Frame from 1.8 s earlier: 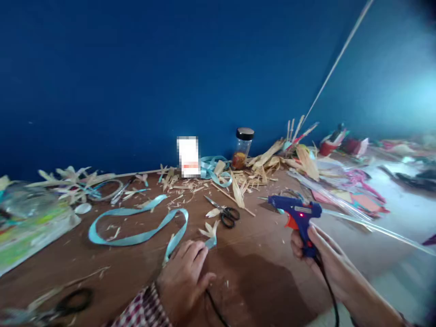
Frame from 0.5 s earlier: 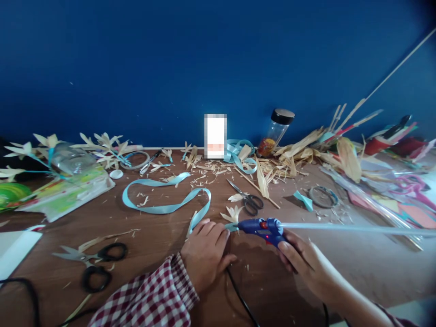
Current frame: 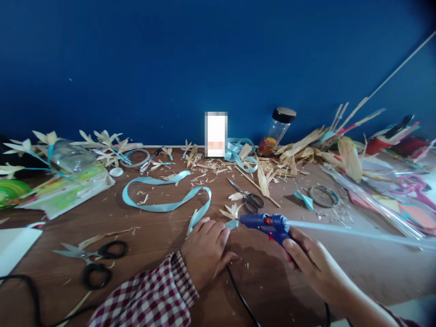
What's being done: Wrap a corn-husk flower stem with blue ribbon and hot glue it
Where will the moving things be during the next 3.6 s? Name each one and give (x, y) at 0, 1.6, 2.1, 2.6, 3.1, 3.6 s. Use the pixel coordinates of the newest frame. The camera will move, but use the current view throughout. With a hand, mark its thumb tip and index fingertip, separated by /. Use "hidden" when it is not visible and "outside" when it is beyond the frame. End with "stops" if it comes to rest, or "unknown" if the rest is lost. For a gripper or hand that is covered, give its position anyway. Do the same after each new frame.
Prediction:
blue hot glue gun: (272, 226) hidden hidden (274, 238) (269, 235) (270, 234)

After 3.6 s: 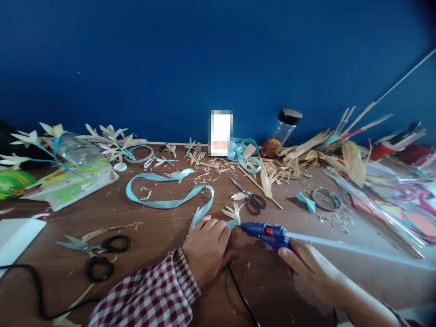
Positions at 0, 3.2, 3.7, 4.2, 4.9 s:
blue hot glue gun: (272, 235) hidden hidden (279, 236) (282, 237)

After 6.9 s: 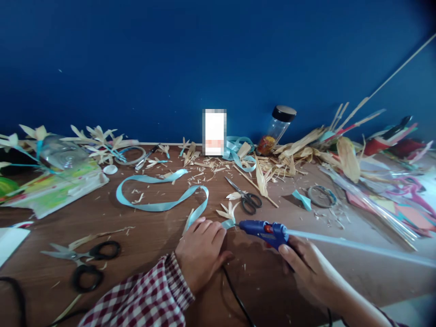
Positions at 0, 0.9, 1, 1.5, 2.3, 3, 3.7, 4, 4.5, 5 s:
blue hot glue gun: (272, 233) (275, 230) (275, 230) (261, 230) (260, 228) (309, 212) (345, 208) (330, 210) stops
left hand: (229, 253)/(226, 233) (231, 252)/(226, 234) (230, 252)/(226, 233) (230, 252)/(225, 233) (230, 252)/(225, 233) (226, 249)/(226, 234) (229, 246)/(225, 229) (229, 247)/(225, 229) (224, 243)/(224, 233) (212, 228)/(216, 229)
right hand: (279, 245)/(277, 254) (285, 242)/(287, 259) (281, 240)/(284, 260) (269, 241)/(268, 250) (268, 241)/(265, 246) (315, 225)/(313, 222) (350, 216)/(352, 211) (339, 221)/(340, 214) (293, 218)/(288, 215) (232, 215)/(233, 220)

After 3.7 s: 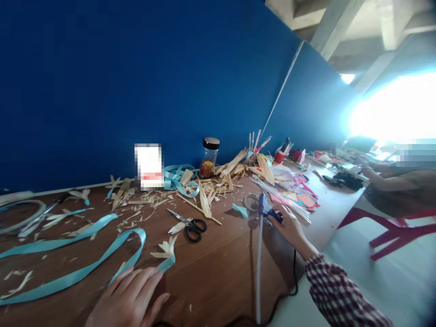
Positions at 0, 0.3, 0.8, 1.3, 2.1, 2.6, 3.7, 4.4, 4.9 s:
blue hot glue gun: (267, 210) (259, 214) stops
corn-husk flower on a stem: (166, 250) (166, 250) (166, 250) (162, 257) (158, 258) (156, 268) (152, 271) (149, 270) (148, 268)
long light-blue ribbon: (58, 284) (62, 282) (53, 288) (49, 291) (41, 297) (34, 301) (37, 300) stops
left hand: (168, 294)/(164, 275) (169, 295)/(165, 274) (164, 293)/(164, 280) (148, 280)/(155, 278) (146, 283)/(156, 277) (148, 293)/(146, 295) (140, 299)/(154, 287) (148, 291)/(157, 287) (149, 289)/(153, 291)
right hand: (270, 215)/(271, 211) (264, 222)/(265, 216) (226, 235)/(223, 233) (173, 253)/(174, 259) (166, 253)/(169, 254) (159, 264)/(168, 269) (152, 278)/(157, 261) (156, 273)/(150, 257) (157, 268)/(152, 248)

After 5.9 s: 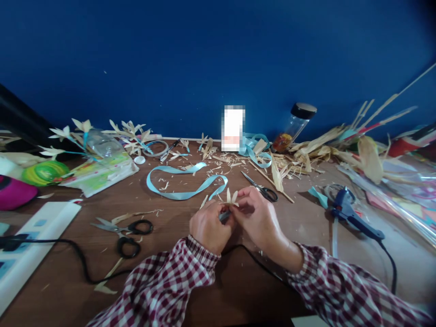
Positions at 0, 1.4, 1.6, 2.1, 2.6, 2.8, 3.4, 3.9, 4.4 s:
corn-husk flower on a stem: (230, 201) (240, 208) (243, 208) (244, 212) (244, 213) (246, 215) (245, 213) (239, 209) (235, 203)
left hand: (229, 212)/(229, 214) (244, 227)/(244, 224) (240, 225)/(240, 225) (242, 226)/(239, 226) (241, 226)/(238, 228) (242, 230)/(238, 231) (246, 229)/(241, 231) (244, 224)/(235, 224) (236, 216)/(230, 218)
right hand: (232, 207)/(236, 199) (241, 214)/(240, 217) (243, 215)/(248, 222) (243, 220)/(245, 219) (243, 221)/(245, 212) (244, 225)/(244, 214) (242, 221)/(245, 211) (236, 213)/(242, 205) (231, 207)/(236, 199)

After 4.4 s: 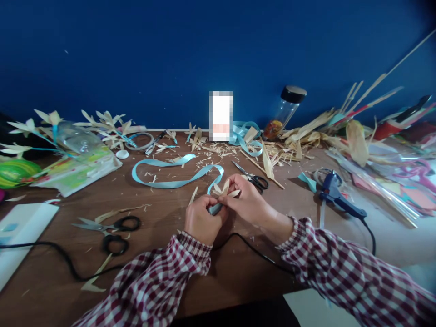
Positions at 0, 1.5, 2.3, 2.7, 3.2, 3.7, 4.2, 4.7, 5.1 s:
corn-husk flower on a stem: (224, 193) (224, 193) (225, 196) (224, 196) (224, 194) (223, 194) (230, 193) (228, 192) (232, 197)
left hand: (225, 206)/(220, 208) (230, 210)/(225, 209) (234, 212)/(232, 213) (232, 211)/(229, 213) (231, 214)/(231, 211) (231, 211)/(229, 210) (231, 210)/(225, 209) (233, 210)/(227, 207) (236, 208)/(229, 214)
right hand: (219, 197)/(225, 189) (224, 202)/(226, 206) (226, 206)/(229, 209) (226, 205)/(227, 208) (227, 204)/(229, 205) (226, 203)/(229, 204) (232, 208)/(234, 204) (232, 205)/(232, 201) (237, 211)/(237, 204)

